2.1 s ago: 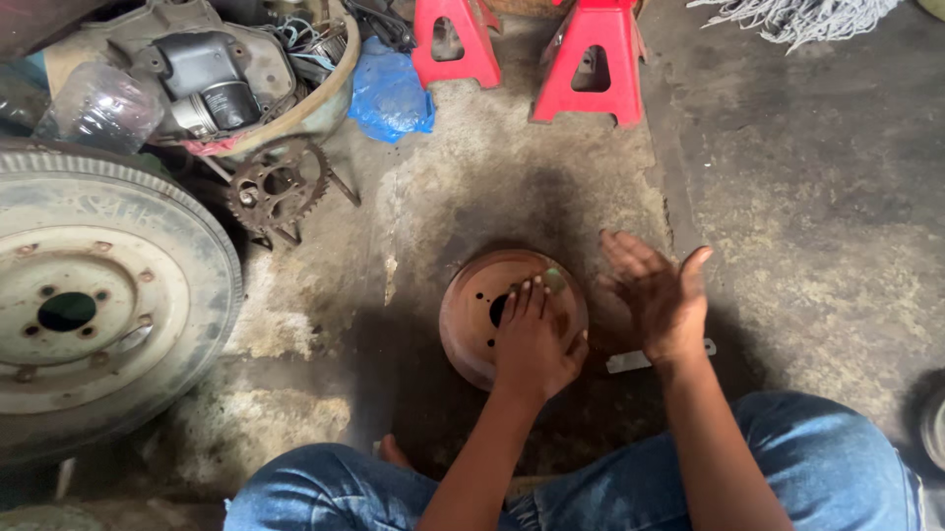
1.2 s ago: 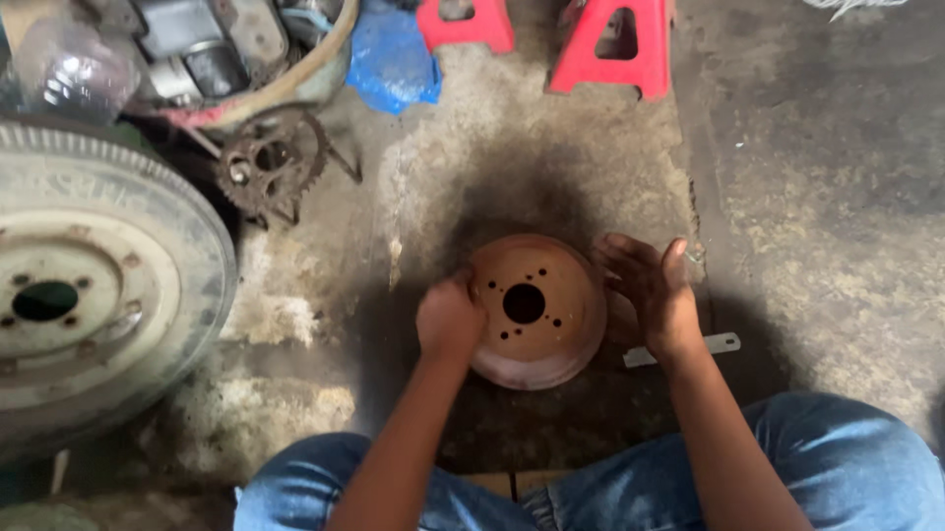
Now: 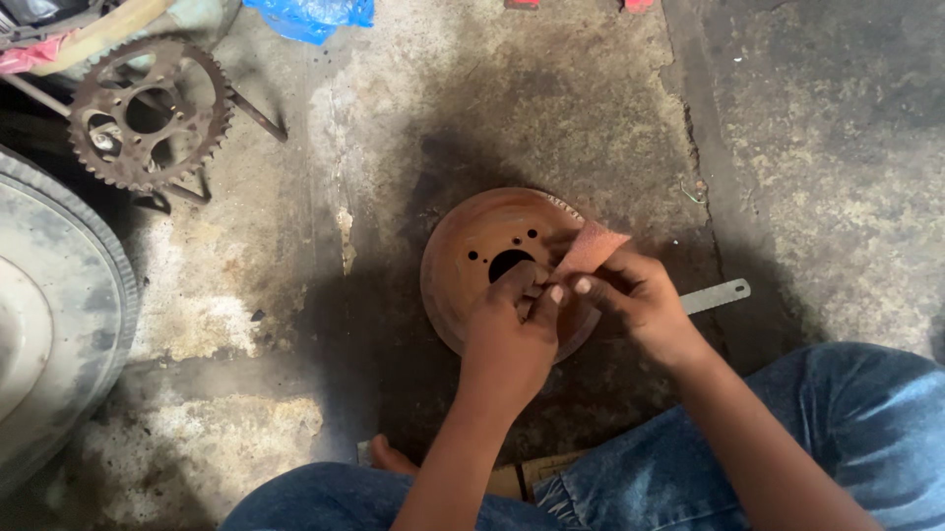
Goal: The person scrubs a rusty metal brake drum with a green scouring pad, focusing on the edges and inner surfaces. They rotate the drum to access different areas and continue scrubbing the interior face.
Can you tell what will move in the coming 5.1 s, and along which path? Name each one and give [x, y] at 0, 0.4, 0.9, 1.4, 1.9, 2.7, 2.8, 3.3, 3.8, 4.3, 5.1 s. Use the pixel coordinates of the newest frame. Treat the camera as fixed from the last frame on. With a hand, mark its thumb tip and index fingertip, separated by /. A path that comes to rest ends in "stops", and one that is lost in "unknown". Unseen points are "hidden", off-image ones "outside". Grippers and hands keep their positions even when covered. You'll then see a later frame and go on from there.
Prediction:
rusty metal brake drum: [511, 274] [516, 279] [514, 278] [515, 276] [518, 280] [529, 288] [529, 288] [544, 303] [507, 283] [524, 282] [518, 294]
small green scouring pad: [586, 254] [612, 236] [527, 327] [541, 296] [540, 319] [536, 353] [623, 289] [518, 368] [481, 339] [494, 331] [660, 320]
left hand: [557, 289]/[553, 279] [510, 281]/[491, 277] [459, 255]/[434, 248] [466, 261]/[434, 243] [455, 259]/[428, 229] [469, 239]/[457, 216] [468, 229]/[456, 218] [428, 232]/[415, 210] [422, 212]/[415, 205] [429, 213]/[416, 216] [424, 260]/[408, 261]
right hand: [577, 282]/[565, 269] [608, 251]/[614, 226] [562, 341]/[539, 333] [572, 333]/[567, 328] [579, 334]/[570, 330] [570, 345]/[566, 340] [640, 301]/[628, 290] [536, 379]/[524, 348] [505, 363]/[490, 326] [513, 354]/[501, 315] [662, 313]/[669, 305]

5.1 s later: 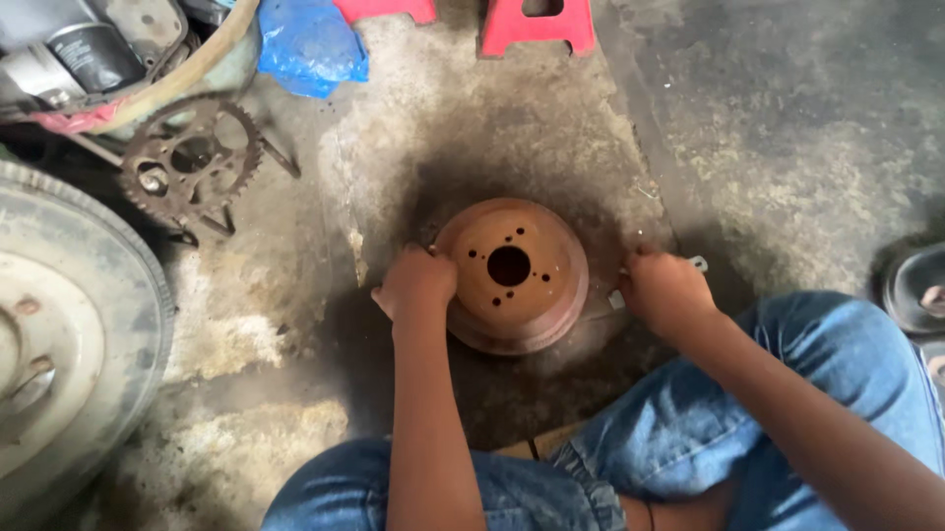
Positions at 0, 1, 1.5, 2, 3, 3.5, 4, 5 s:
rusty metal brake drum: [511, 274] [526, 198] [523, 192] [533, 236] [563, 249] [567, 263] [562, 263] [561, 256]
left hand: [431, 253]/[414, 260] [441, 187]/[428, 202] [449, 177]/[431, 191] [423, 193]/[423, 231] [486, 212]/[474, 231] [476, 224]/[469, 237] [462, 217]/[454, 226] [475, 220]/[468, 255]
right hand: [628, 280]/[633, 275] [605, 177]/[604, 166] [603, 174]/[603, 164] [642, 153]/[589, 186] [651, 193]/[624, 232] [666, 198]/[625, 230] [658, 191]/[629, 219] [641, 180]/[619, 216]

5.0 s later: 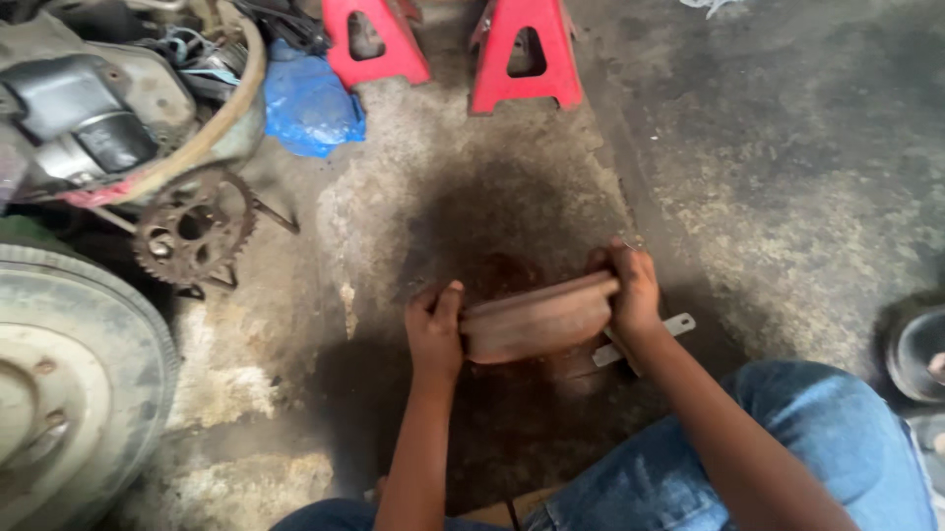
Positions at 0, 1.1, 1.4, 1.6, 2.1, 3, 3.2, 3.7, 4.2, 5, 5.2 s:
rusty metal brake drum: [537, 320] [535, 313] [536, 322] [533, 313] [516, 308] [501, 306] [474, 296] [406, 278] [440, 271] [499, 270] [502, 270]
small green scouring pad: [625, 351] [625, 351] [625, 351] [625, 351] [625, 351] [625, 351] [625, 351] [615, 317] [605, 281] [546, 236] [539, 239]
left hand: [453, 287]/[448, 317] [462, 269]/[456, 291] [454, 284]/[449, 308] [451, 287]/[446, 314] [422, 272]/[421, 295] [409, 270]/[415, 288] [370, 260]/[385, 280] [330, 253]/[355, 289] [375, 248]/[383, 289] [484, 253]/[449, 282] [495, 257]/[454, 292]
right hand: [618, 244]/[597, 279] [614, 237]/[591, 268] [625, 254]/[599, 280] [604, 259]/[595, 268] [607, 235]/[584, 265] [578, 239]/[555, 258] [592, 226]/[587, 225] [620, 314]/[636, 303] [616, 295]/[613, 283] [566, 251]/[558, 234] [563, 254]/[553, 243]

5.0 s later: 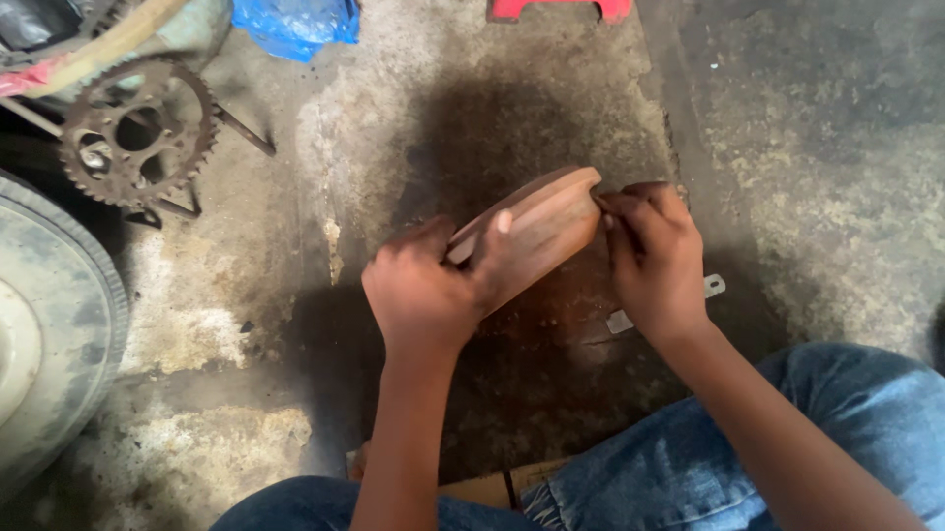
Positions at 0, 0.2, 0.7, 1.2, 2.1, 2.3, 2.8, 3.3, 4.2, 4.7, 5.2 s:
rusty metal brake drum: [523, 240] [528, 241] [532, 239] [534, 227] [528, 244] [530, 254] [536, 234] [533, 240] [535, 243] [531, 235] [546, 258]
small green scouring pad: [602, 201] [597, 205] [561, 249] [571, 223] [594, 209] [599, 218] [610, 188] [606, 203] [649, 188] [644, 182] [597, 236]
left hand: [505, 216]/[454, 251] [520, 223]/[460, 265] [524, 222]/[466, 260] [534, 223]/[465, 234] [532, 245]/[467, 247] [526, 246]/[464, 255] [531, 238]/[471, 253] [526, 245]/[464, 258] [527, 234]/[466, 243] [524, 218]/[469, 239] [505, 221]/[477, 229]
right hand: [610, 219]/[601, 196] [607, 224]/[598, 208] [606, 251]/[594, 240] [611, 209]/[601, 200] [626, 238]/[601, 231] [613, 231]/[592, 223] [621, 209]/[606, 198] [615, 220]/[599, 211] [661, 182]/[655, 174] [652, 180]/[646, 171] [598, 239]/[589, 228]

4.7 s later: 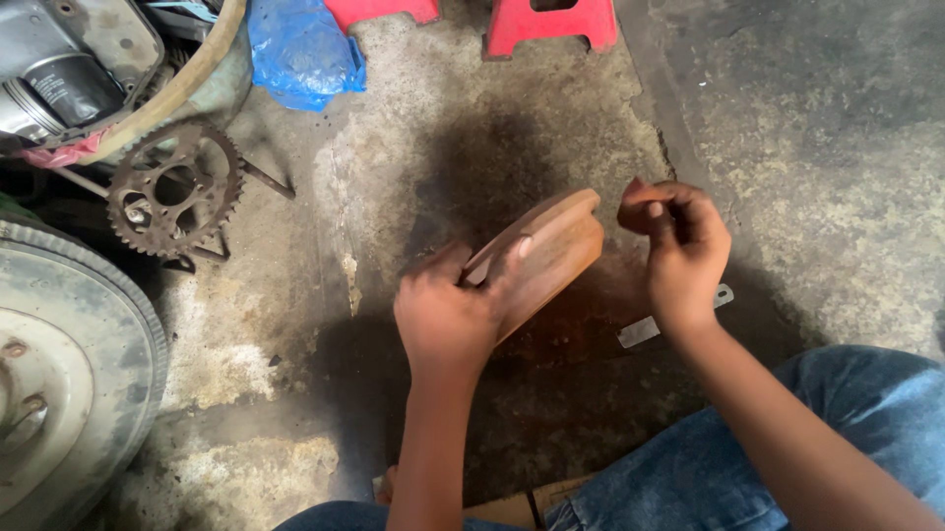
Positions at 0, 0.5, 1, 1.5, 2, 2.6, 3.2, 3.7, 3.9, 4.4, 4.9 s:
rusty metal brake drum: [533, 263] [545, 286] [591, 273] [551, 291] [529, 267] [533, 272] [542, 280] [545, 266] [551, 286] [550, 267] [552, 269]
small green scouring pad: [639, 208] [589, 263] [653, 196] [599, 214] [576, 221] [557, 259] [596, 251] [568, 261] [610, 238] [590, 241] [602, 232]
left hand: [524, 248]/[476, 268] [503, 253]/[480, 261] [636, 372]/[597, 319] [527, 320]/[523, 300] [517, 269]/[499, 242] [525, 274]/[509, 242] [539, 278]/[516, 240] [536, 275]/[528, 241] [541, 274]/[533, 245] [551, 273]/[532, 240] [550, 268]/[536, 238]
right hand: [651, 203]/[644, 195] [595, 265]/[583, 257] [669, 204]/[650, 188] [621, 224]/[600, 204] [609, 248]/[576, 230] [600, 260]/[581, 252] [615, 272]/[604, 249] [596, 279]/[581, 272] [625, 259]/[602, 239] [601, 265]/[594, 250] [616, 258]/[593, 239]

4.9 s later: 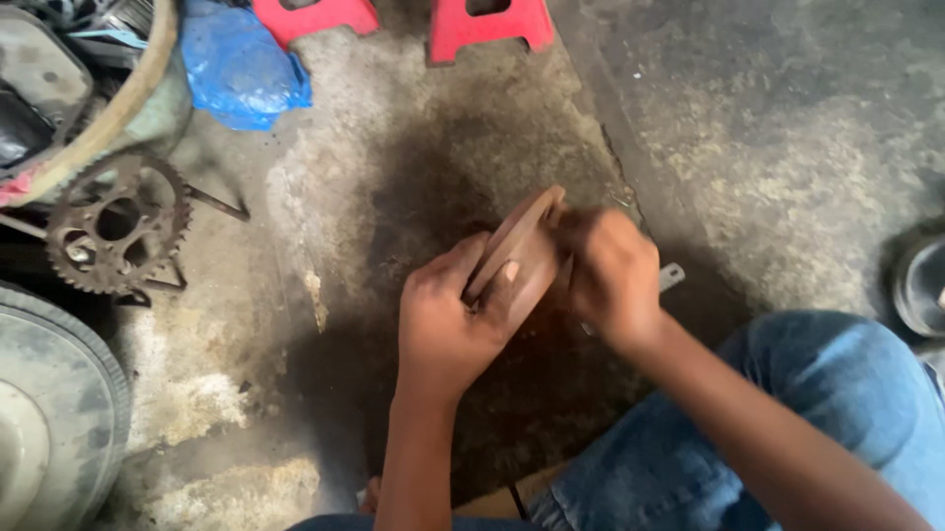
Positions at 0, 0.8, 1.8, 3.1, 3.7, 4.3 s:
rusty metal brake drum: [517, 265] [506, 248] [517, 268] [517, 266] [486, 263] [486, 278]
small green scouring pad: [563, 226] [528, 233] [575, 211] [567, 220] [543, 187] [544, 212]
left hand: [515, 265]/[498, 237] [512, 265]/[490, 238] [502, 263]/[486, 235] [514, 258]/[501, 234] [454, 269]/[437, 254] [469, 269]/[430, 223]
right hand: [579, 249]/[554, 233] [576, 254]/[549, 255] [591, 229]/[571, 214] [580, 234]/[559, 217] [577, 203]/[545, 185] [574, 224]/[546, 208]

